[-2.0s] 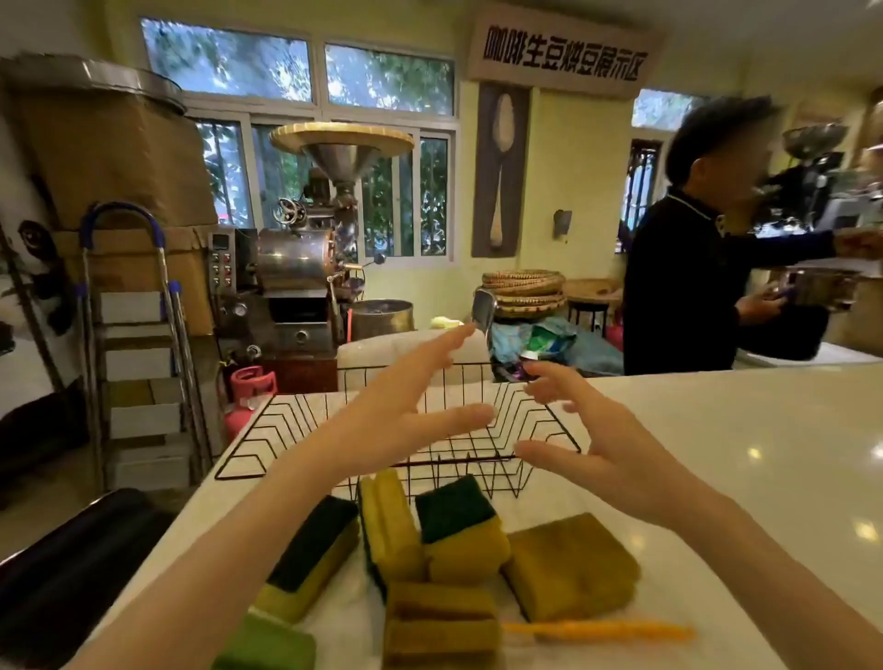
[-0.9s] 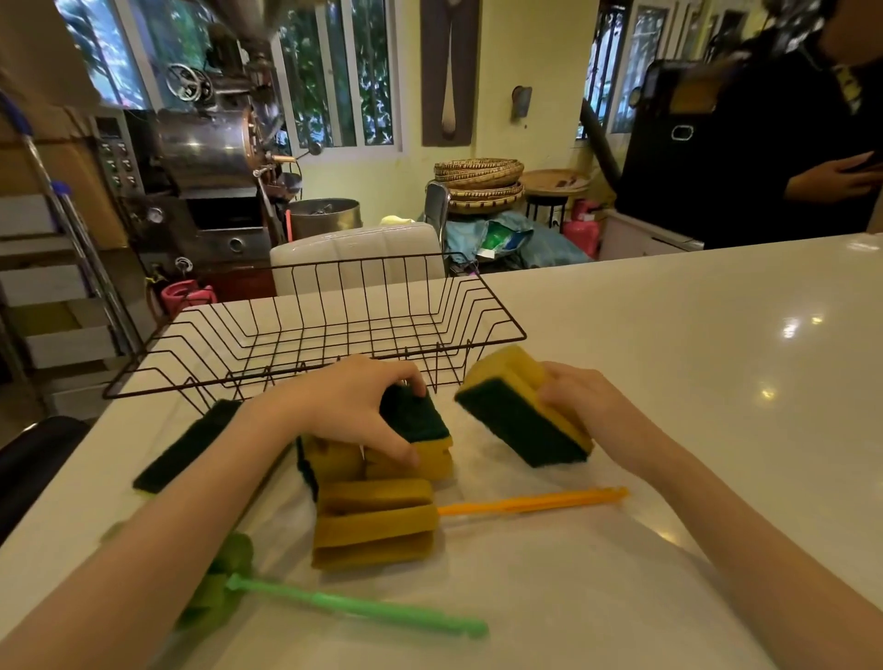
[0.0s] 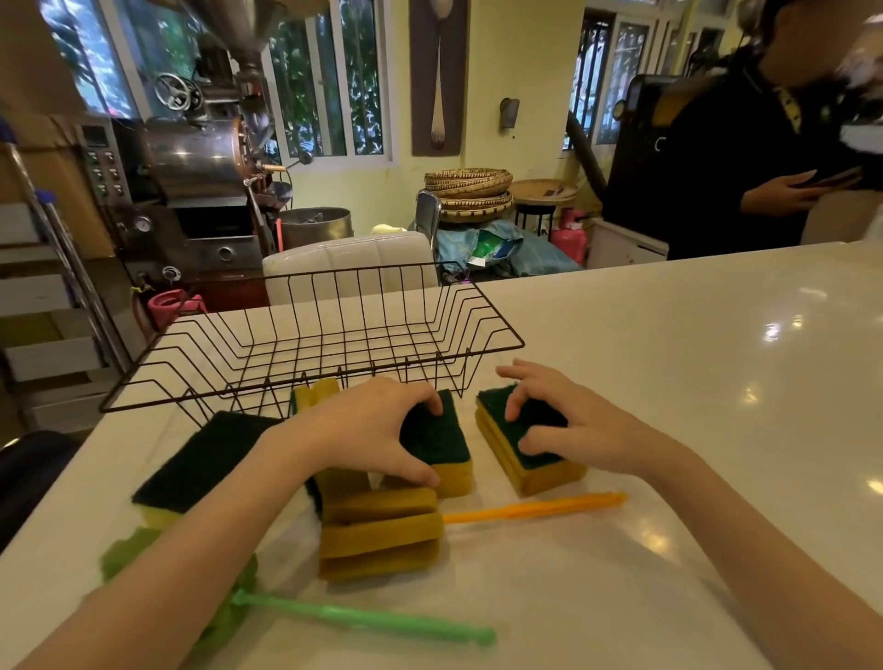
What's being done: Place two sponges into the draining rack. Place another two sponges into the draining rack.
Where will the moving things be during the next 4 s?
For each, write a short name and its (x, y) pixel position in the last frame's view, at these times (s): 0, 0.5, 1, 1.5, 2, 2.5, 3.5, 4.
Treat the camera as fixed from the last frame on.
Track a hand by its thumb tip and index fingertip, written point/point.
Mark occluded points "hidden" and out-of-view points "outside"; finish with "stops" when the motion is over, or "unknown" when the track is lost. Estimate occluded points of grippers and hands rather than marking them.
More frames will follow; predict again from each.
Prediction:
yellow sponge with green scouring pad: (530, 438) (548, 426) (491, 285) (427, 284) (421, 317) stops
yellow sponge with green scouring pad: (435, 443) (454, 437) (403, 285) (372, 322) (371, 328) (374, 330) (361, 333) (361, 333)
yellow sponge with dark green scouring pad: (206, 471) (206, 471) (206, 471) (206, 471) (206, 471) (206, 471) (206, 471) (233, 469)
left hand: (447, 477)/(455, 408) (458, 459)/(472, 397) (402, 304)/(416, 254) (374, 331)/(385, 297) (377, 337)/(387, 304) (384, 341)/(390, 311) (289, 413)/(293, 333) (265, 479)/(261, 417)
right hand: (509, 444)/(498, 424) (551, 451)/(510, 400) (492, 308)/(472, 255) (428, 306)/(410, 259) (420, 335)/(400, 299) (421, 342)/(399, 310) (277, 412)/(251, 334) (265, 468)/(277, 404)

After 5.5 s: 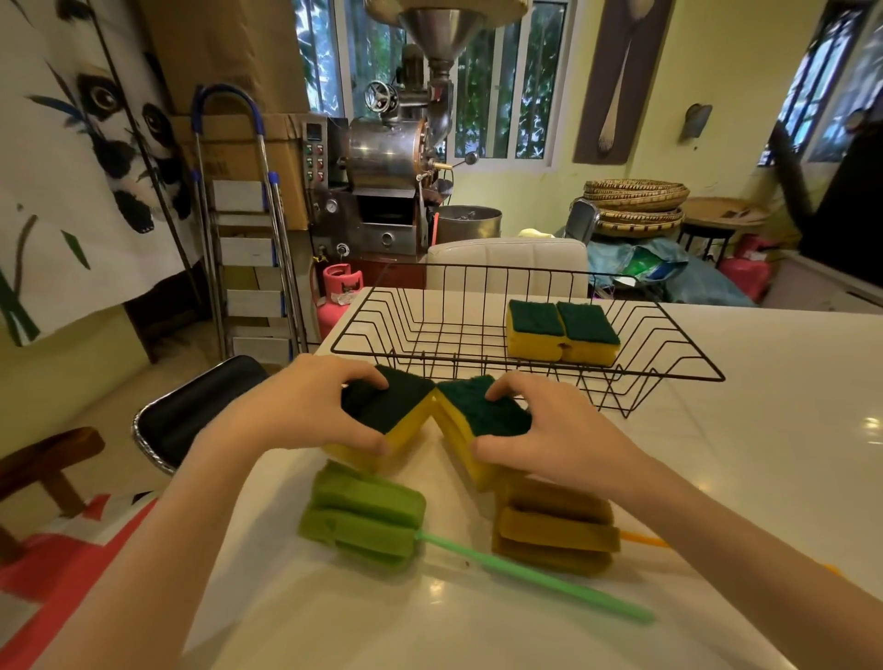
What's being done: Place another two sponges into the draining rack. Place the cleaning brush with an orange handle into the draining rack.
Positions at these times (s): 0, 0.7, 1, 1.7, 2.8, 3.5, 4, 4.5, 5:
yellow sponge with green scouring pad: (481, 426) (530, 296) (527, 275) (482, 304) (478, 323) stops
yellow sponge with dark green scouring pad: (382, 417) (405, 310) (431, 289) (432, 327) stops
sponge brush with orange handle: (620, 536) (620, 536) (620, 536) (620, 536) (620, 536) (620, 536) (620, 536) (620, 536) (617, 469)
left hand: (396, 443)/(405, 380) (427, 327)/(421, 277) (449, 297)/(438, 252) (461, 334)/(445, 307) (434, 323)/(439, 305) (499, 338)/(502, 303) (634, 536)/(653, 381) (605, 579)/(628, 483) (583, 492)/(611, 434)
right hand: (467, 438)/(477, 385) (551, 280)/(549, 270) (518, 252)/(527, 246) (459, 300)/(479, 279) (469, 331)/(472, 309) (488, 325)/(484, 267) (647, 468)/(641, 362) (692, 567)/(667, 513) (693, 482)/(678, 475)

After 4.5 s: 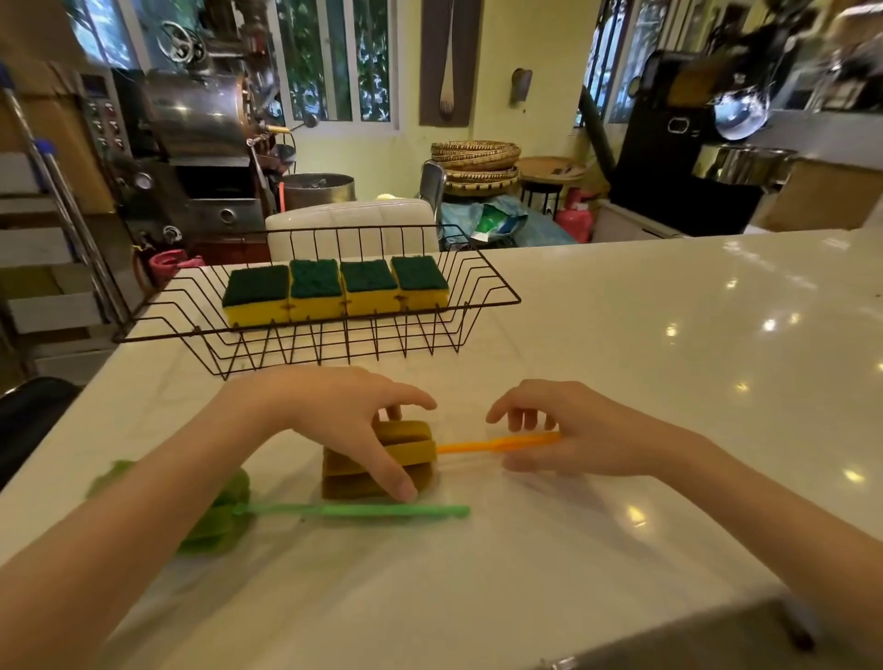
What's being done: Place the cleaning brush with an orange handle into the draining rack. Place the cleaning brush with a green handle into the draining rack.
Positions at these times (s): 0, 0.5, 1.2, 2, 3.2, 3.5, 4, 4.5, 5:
sponge brush with orange handle: (436, 450) (432, 396) (324, 288) (302, 327) (309, 324) stops
sponge brush with green handle: (273, 510) (273, 510) (273, 510) (273, 510) (264, 508) (263, 504) (294, 414) (310, 254) (323, 140)
left hand: (424, 489)/(450, 404) (399, 420)/(427, 364) (290, 295)/(311, 250) (275, 332)/(288, 296) (227, 518)/(260, 422) (235, 544)/(255, 459) (265, 441)/(276, 377) (291, 268)/(292, 221) (297, 156)/(204, 37)
right hand: (499, 458)/(481, 420) (494, 389)/(485, 386) (381, 279)/(369, 269) (359, 321)/(339, 321) (326, 536)/(321, 514) (333, 516)/(332, 508) (345, 413)/(342, 401) (355, 236)/(336, 225) (380, 175)/(371, 157)

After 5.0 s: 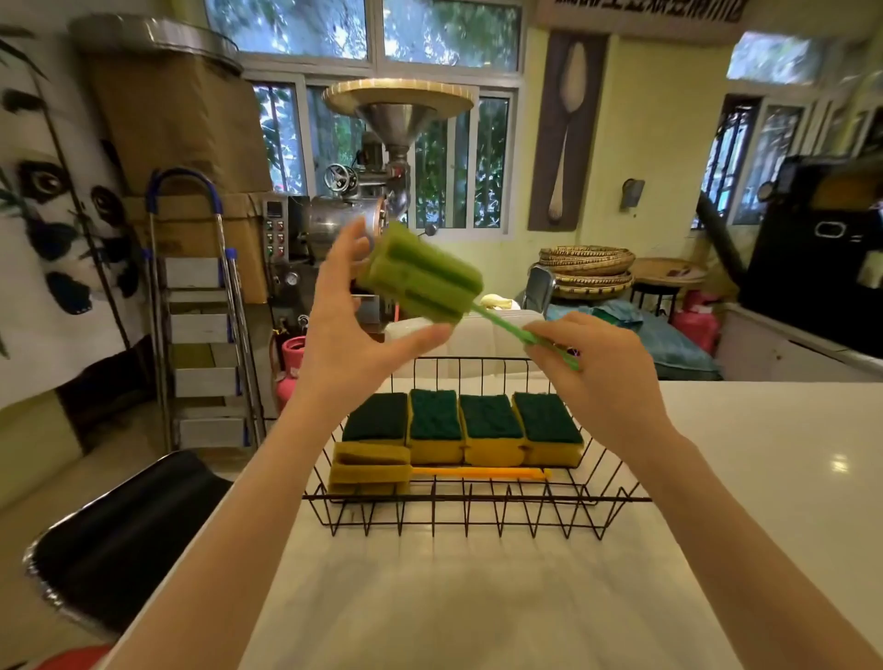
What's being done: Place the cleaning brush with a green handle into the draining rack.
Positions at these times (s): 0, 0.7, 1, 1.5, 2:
sponge brush with green handle: (473, 305) (526, 352) (511, 418) (496, 485) (494, 502)
left hand: (451, 331)/(379, 221) (438, 422)/(455, 413) (420, 448)/(435, 441) (420, 482)/(441, 477) (465, 472)/(438, 503)
right hand: (529, 338)/(518, 317) (515, 366)/(504, 361) (554, 418)/(526, 343) (547, 495)/(534, 468) (534, 481)/(531, 477)

